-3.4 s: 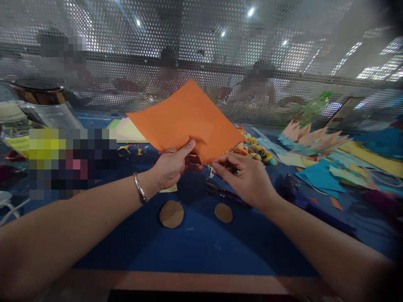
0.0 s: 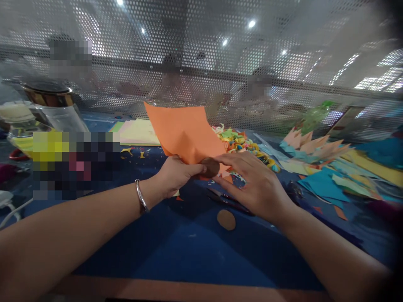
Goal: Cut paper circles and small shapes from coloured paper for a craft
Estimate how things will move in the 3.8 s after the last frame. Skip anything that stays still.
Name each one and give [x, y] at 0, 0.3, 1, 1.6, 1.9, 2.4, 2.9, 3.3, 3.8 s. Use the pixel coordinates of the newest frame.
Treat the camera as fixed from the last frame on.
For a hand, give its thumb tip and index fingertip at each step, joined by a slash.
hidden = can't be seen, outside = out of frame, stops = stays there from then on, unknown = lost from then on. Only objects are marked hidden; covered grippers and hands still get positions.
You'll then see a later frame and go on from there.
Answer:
orange paper sheet: [187, 137] [187, 143] [191, 144] [197, 143] [191, 144] [186, 138] [192, 144] [196, 147] [198, 149]
larger brown cardboard circle: [210, 168] [207, 165] [206, 161] [210, 153] [210, 155] [206, 149] [210, 156] [213, 155] [217, 154]
dark thread snips: [229, 200] [229, 200] [229, 200] [236, 181] [227, 181] [239, 189] [247, 184] [243, 181] [246, 178]
left hand: [232, 171]/[229, 159] [230, 167]/[224, 153] [228, 164]/[223, 160] [233, 155]/[231, 153] [232, 157]/[228, 155] [227, 151]/[224, 152] [233, 157]/[229, 158] [235, 157]/[232, 155] [237, 158]/[235, 153]
right hand: [238, 179]/[235, 163] [249, 172]/[246, 163] [277, 207]/[273, 199] [258, 191]/[265, 198] [249, 188]/[252, 190] [257, 187]/[256, 184] [264, 176]/[268, 185] [258, 174]/[258, 186] [258, 162]/[253, 178]

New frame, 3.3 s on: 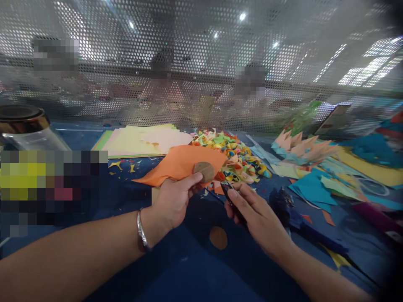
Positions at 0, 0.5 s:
right hand: [249, 191]/[250, 202] [249, 180]/[245, 193]

